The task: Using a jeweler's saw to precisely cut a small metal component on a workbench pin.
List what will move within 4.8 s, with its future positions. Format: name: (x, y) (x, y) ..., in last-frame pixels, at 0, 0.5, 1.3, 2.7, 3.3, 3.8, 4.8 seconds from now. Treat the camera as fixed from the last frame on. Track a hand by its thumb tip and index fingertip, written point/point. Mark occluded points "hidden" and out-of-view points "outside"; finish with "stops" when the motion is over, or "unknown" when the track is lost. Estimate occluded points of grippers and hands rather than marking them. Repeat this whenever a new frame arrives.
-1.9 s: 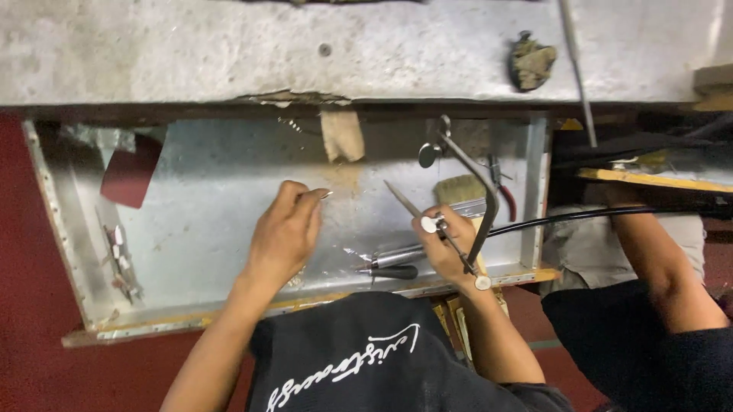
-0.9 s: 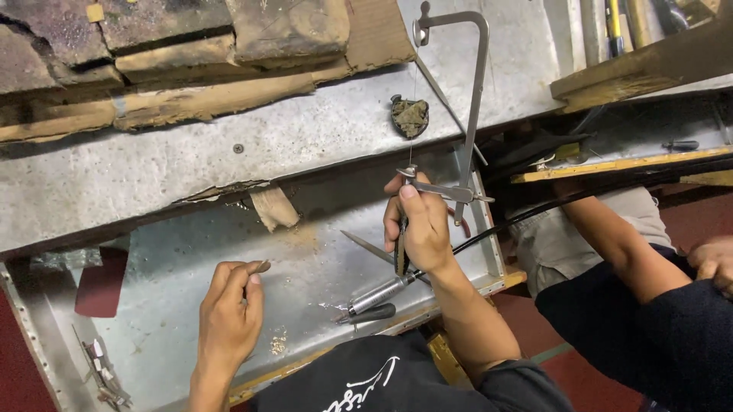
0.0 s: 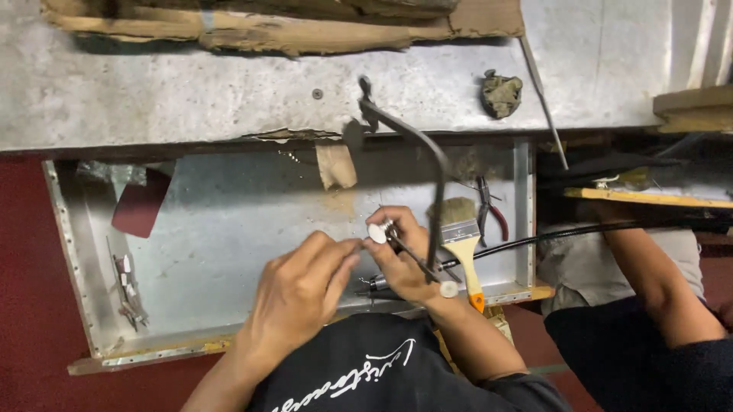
jeweler's saw: (424, 195) (409, 197) (353, 195) (372, 187) (350, 202) (329, 230) (326, 231)
small silver metal piece: (360, 243) (320, 193) (327, 192) (331, 191) (331, 190) (318, 190) (304, 195)
left hand: (353, 259)/(357, 245) (318, 213)/(322, 200) (322, 203)/(330, 202) (328, 201)/(335, 194) (328, 201)/(334, 195) (317, 203)/(324, 195) (307, 203)/(308, 199)
right hand: (367, 238)/(372, 220) (369, 217)/(364, 228) (346, 206)/(350, 216) (351, 201)/(349, 203) (349, 215)/(350, 219) (349, 242)/(359, 247) (355, 233)/(362, 239)

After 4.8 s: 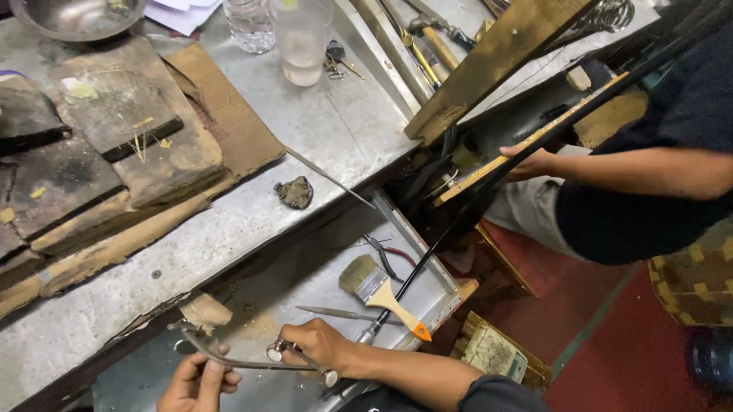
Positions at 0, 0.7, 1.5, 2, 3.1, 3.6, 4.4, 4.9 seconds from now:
jeweler's saw: (254, 364) (244, 362) (239, 369) (249, 377) (290, 331) (287, 336) (287, 334) (298, 319)
small silver metal piece: (214, 348) (209, 380) hidden hidden hidden hidden hidden (208, 364)
left hand: (218, 353)/(222, 347) (227, 365)/(221, 362) (225, 368)/(220, 386) (210, 374)/(212, 368) unknown
right hand: (281, 348)/(292, 349) (273, 346)/(284, 347) (269, 354)/(281, 351) (271, 356)/(281, 354) (271, 349)/(284, 351) (271, 354)/(282, 356) (270, 349)/(283, 351) (287, 332)/(283, 324)

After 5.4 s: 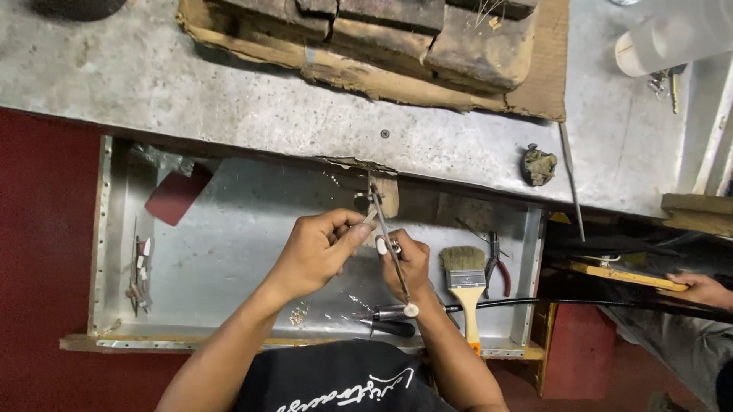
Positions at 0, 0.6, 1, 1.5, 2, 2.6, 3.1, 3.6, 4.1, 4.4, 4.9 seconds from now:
right hand: (384, 242)/(384, 254) (371, 230)/(380, 245) (376, 239)/(379, 246) (382, 252)/(383, 262) (382, 249)/(384, 260) (377, 234)/(383, 249) (381, 248)/(386, 260) (383, 254)/(385, 269) (378, 246)/(385, 262) (381, 250)/(386, 263) (379, 245)/(382, 257)

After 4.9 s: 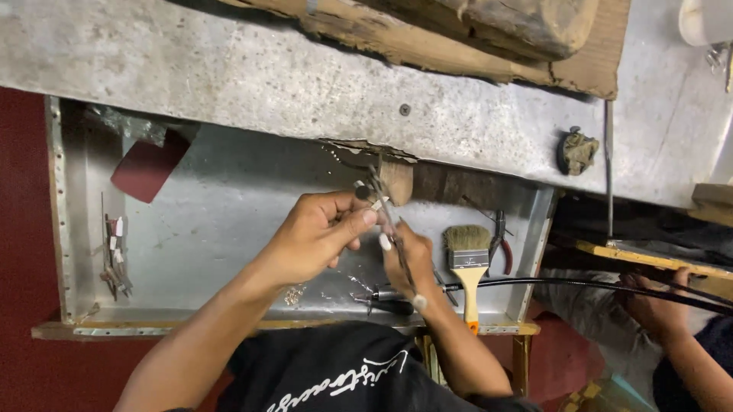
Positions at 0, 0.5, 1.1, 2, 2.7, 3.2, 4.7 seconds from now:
jeweler's saw: (392, 235) (394, 216) (399, 234) (421, 224) (424, 229) (432, 210) (414, 232)
left hand: (374, 216)/(379, 226) (374, 216)/(380, 223) (371, 220)/(375, 231) (351, 225)/(366, 215) (348, 217)/(366, 221) (348, 223)/(368, 217) (360, 218)/(363, 218)
right hand: (385, 232)/(387, 245) (380, 217)/(381, 230) (383, 223)/(387, 241) (379, 198)/(385, 220) (386, 221)/(390, 241) (377, 207)/(389, 234) (381, 224)/(387, 252)

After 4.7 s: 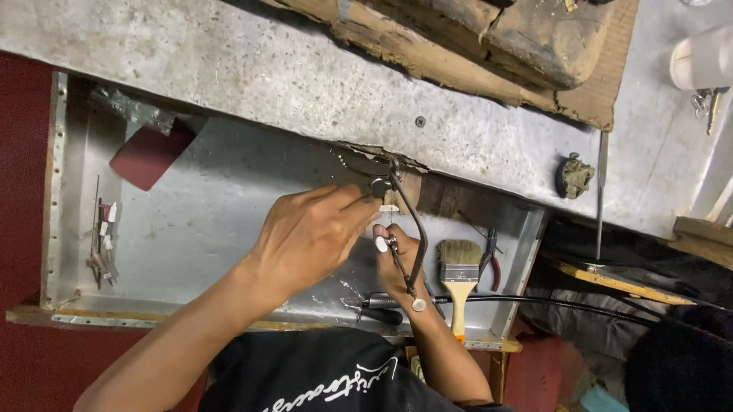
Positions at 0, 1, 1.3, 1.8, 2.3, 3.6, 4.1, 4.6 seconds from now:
jeweler's saw: (412, 236) (419, 238) (416, 231) (415, 244) (409, 234) (340, 237) (317, 223) (334, 270)
left hand: (369, 214)/(371, 216) (361, 215)/(367, 218) (362, 217)/(365, 221) (361, 217)/(358, 225) (364, 216)/(357, 222) (334, 225)/(343, 210) unknown
right hand: (381, 225)/(384, 254) (384, 228)/(392, 256) (381, 221)/(386, 248) (385, 234)/(388, 257) (377, 227)/(382, 253) (352, 249)/(353, 259) (335, 254)/(341, 252) (369, 294)/(370, 280)

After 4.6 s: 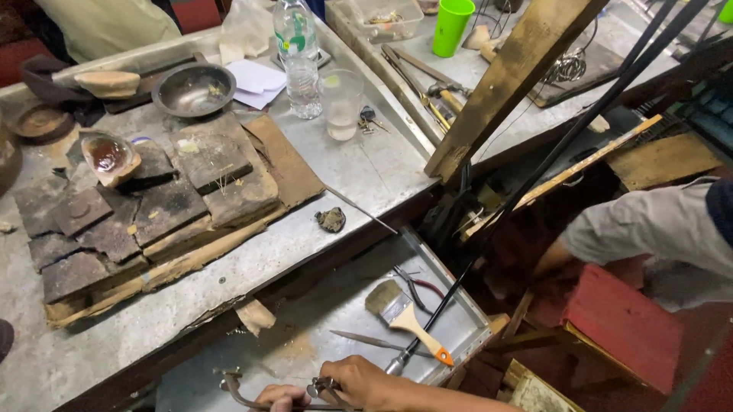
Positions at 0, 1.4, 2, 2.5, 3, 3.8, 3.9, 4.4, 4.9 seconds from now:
jeweler's saw: (286, 404) (292, 409) (263, 402) (286, 367) (285, 383) (282, 399) (288, 390) (311, 348) (320, 332)
left hand: (286, 395)/(303, 398) (303, 394)/(316, 406) (251, 394)/(276, 396) unknown
right hand: (326, 396)/(325, 385) (605, 206)/(610, 217) outside/(295, 372) (310, 378)/(316, 370) (322, 386)/(319, 374) (311, 371)/(321, 371) (308, 371)/(323, 371) (310, 359)/(322, 364) (312, 346)/(326, 354)

